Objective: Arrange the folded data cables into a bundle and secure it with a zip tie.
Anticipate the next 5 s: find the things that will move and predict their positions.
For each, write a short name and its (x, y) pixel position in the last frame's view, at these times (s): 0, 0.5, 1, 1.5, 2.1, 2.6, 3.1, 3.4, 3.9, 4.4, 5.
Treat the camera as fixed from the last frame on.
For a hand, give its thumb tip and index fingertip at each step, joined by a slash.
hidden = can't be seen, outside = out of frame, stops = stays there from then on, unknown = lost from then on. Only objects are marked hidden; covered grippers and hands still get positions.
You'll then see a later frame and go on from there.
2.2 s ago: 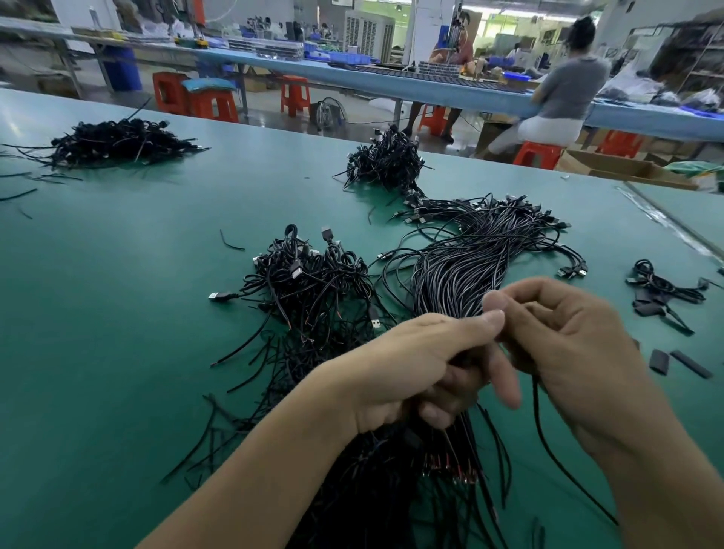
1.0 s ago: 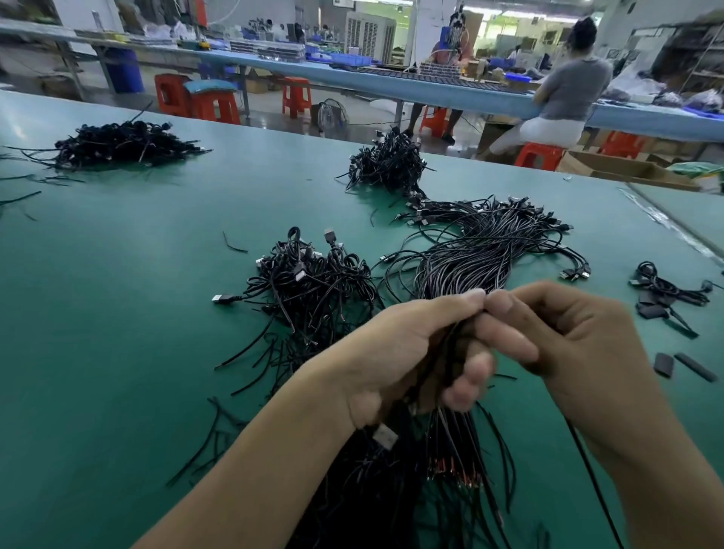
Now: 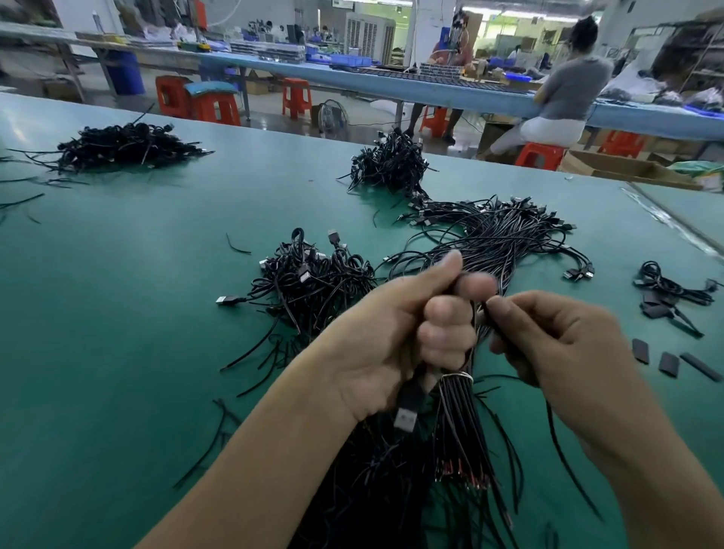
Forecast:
black USB data cable: (424, 362) (462, 375) (438, 369) (444, 359) (414, 292) (414, 295) (428, 289) (454, 308) (432, 295) (435, 340) (460, 359)
thin black twist tie: hidden hidden hidden hidden hidden (410, 430) (465, 315) (467, 305) (429, 314) (442, 322) (459, 332)
left hand: (467, 253)/(498, 286) (476, 320)/(463, 372) (483, 310)/(453, 361) (462, 300)/(436, 350) (403, 247)/(398, 297) (408, 245)/(384, 319) (418, 249)/(419, 311) (452, 259)/(428, 324) (419, 247)/(455, 289) (444, 274)/(434, 340) (481, 411)/(475, 390)
right hand: (493, 305)/(477, 318) (457, 369)/(471, 387) (479, 347)/(483, 347) (457, 331)/(466, 333) (429, 393)/(465, 397) (406, 418)/(430, 428) (489, 292)/(488, 293) (482, 281)/(472, 289) (435, 312)/(422, 332) (438, 308)/(428, 318) (461, 337)/(461, 352)

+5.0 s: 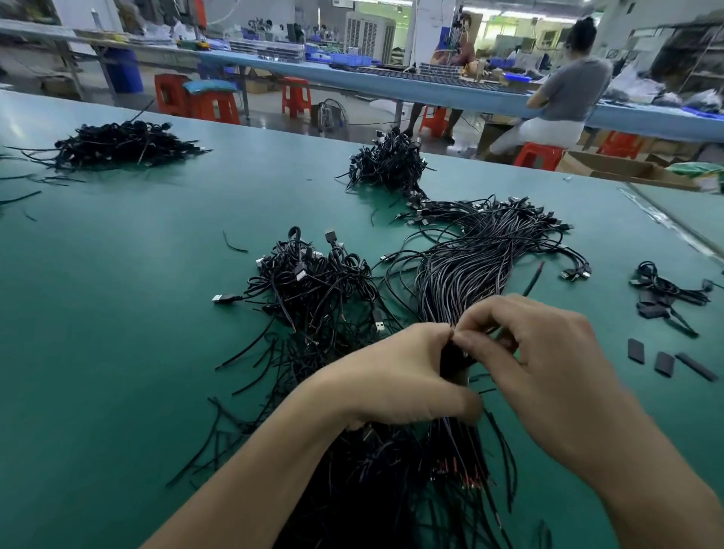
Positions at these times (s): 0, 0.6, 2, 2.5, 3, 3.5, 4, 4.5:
black USB data cable: (455, 358) (442, 352) (433, 346) (461, 293) (472, 297) (478, 269) (439, 320) (478, 273)
thin black twist tie: (454, 331) (434, 330) (428, 331) (481, 299) (476, 310) (480, 305) (454, 316) (478, 307)
left hand: (475, 410)/(470, 388) (462, 376)/(451, 384) (442, 359)/(450, 356) (475, 293)/(478, 302) (475, 312)/(493, 292) (484, 314)/(454, 278) (425, 292)/(445, 284) (474, 312)/(477, 324)
right hand: (456, 336)/(456, 350) (440, 335)/(431, 348) (434, 339)/(427, 337) (471, 295)/(496, 302) (475, 306)/(512, 306) (485, 297)/(513, 302) (443, 318)/(468, 328) (478, 299)/(513, 315)

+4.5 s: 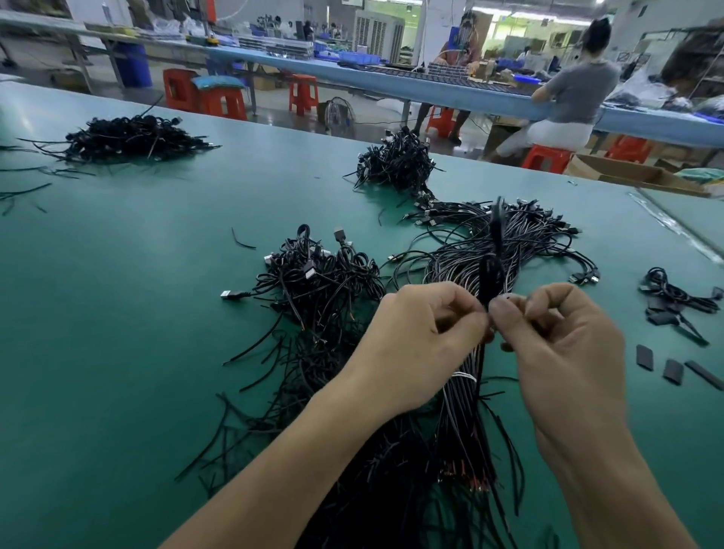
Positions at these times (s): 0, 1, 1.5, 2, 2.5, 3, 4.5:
black USB data cable: (491, 275) (480, 325) (493, 306) (487, 298) (473, 359) (499, 306) (306, 252)
thin black twist tie: (490, 309) (501, 312) (497, 314) (502, 314) (510, 310) (484, 318) hidden
left hand: (485, 315)/(488, 326) (476, 273)/(499, 317) (443, 279)/(487, 321) (503, 321)/(510, 287) (505, 294)/(508, 345) (467, 265)/(485, 328) (333, 270)/(319, 241)
right hand: (490, 301)/(526, 318) (499, 306)/(530, 327) (484, 317)/(526, 325) (481, 322)/(524, 334) (507, 304)/(559, 327) (468, 314)/(516, 329) (430, 393)/(459, 400)

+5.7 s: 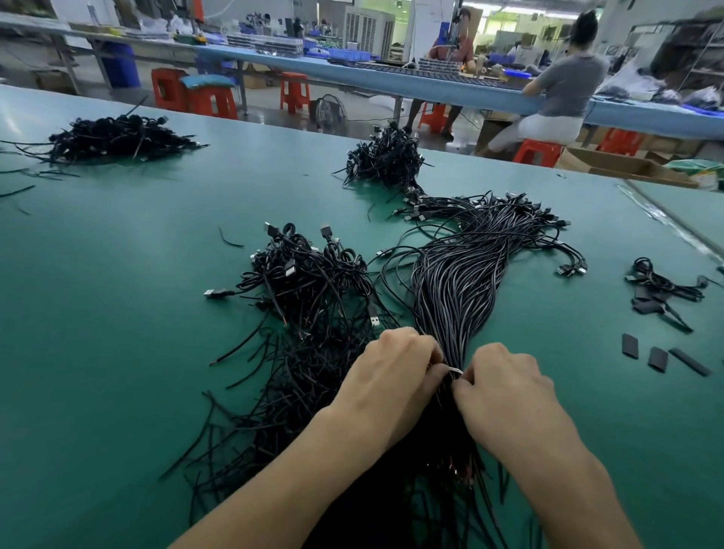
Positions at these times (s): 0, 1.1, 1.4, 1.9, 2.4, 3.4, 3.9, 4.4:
black USB data cable: hidden hidden (455, 422) (444, 377) (477, 434) (439, 390) (496, 435) (436, 388)
left hand: (449, 360)/(442, 360) (434, 350)/(434, 356) stops
right hand: (463, 368)/(467, 373) (433, 373)/(462, 393) (458, 415)/(495, 432) (438, 364)/(464, 384) (464, 434)/(485, 438) (437, 390)/(472, 410) (487, 445)/(507, 448) (435, 374)/(463, 395)

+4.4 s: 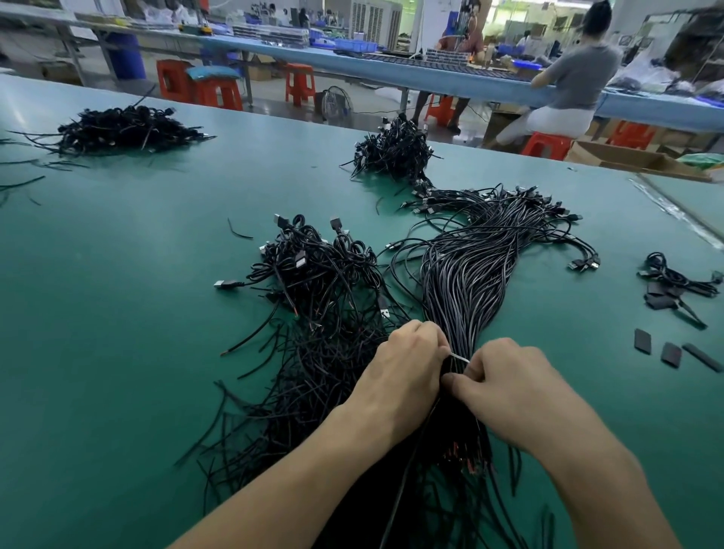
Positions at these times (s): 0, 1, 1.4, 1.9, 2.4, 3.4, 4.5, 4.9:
black USB data cable: (447, 380) (454, 380) (452, 398) (449, 377) (451, 444) (465, 399) (463, 376) (482, 419)
right hand: (446, 367)/(475, 388) (452, 371)/(499, 393) (447, 394)/(482, 409) (442, 374)/(489, 393) (451, 457)/(467, 452) (466, 397)/(495, 416) (459, 368)/(476, 388) (484, 417)/(501, 434)

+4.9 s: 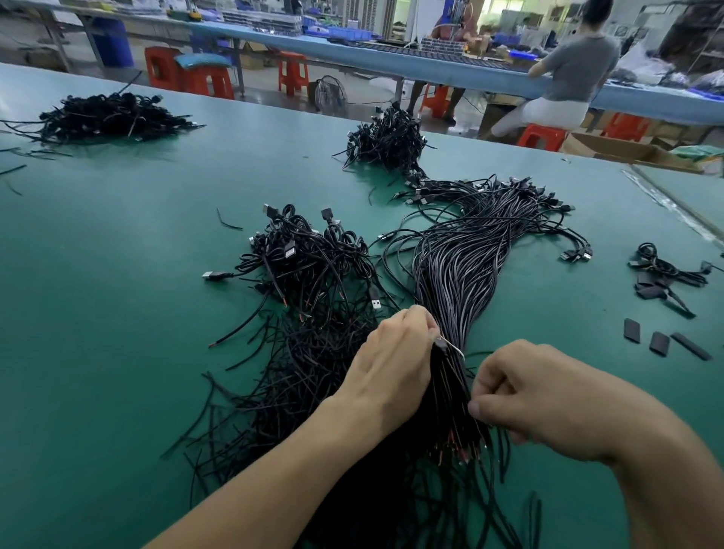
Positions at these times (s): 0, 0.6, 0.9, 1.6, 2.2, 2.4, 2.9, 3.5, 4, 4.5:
black USB data cable: (472, 408) (505, 372) (495, 320) (498, 332) (405, 319) (438, 306) (450, 299) (449, 349) (400, 300) (442, 315)
left hand: (432, 322)/(435, 334) (432, 316)/(437, 288) (473, 303)/(472, 303) (491, 284)/(521, 371) (404, 235)/(444, 228) (432, 260)/(457, 259) (463, 254)/(465, 315) (474, 300)/(492, 368) (393, 222)/(425, 233) (472, 266)/(474, 343)
right hand: (474, 406)/(490, 422) (501, 337)/(497, 343) (480, 293)/(472, 297) (480, 280)/(461, 289) (407, 342)/(422, 374) (439, 318)/(442, 335) (487, 273)/(466, 304) (469, 278)/(477, 293) (406, 341)/(402, 360) (484, 305)/(488, 299)

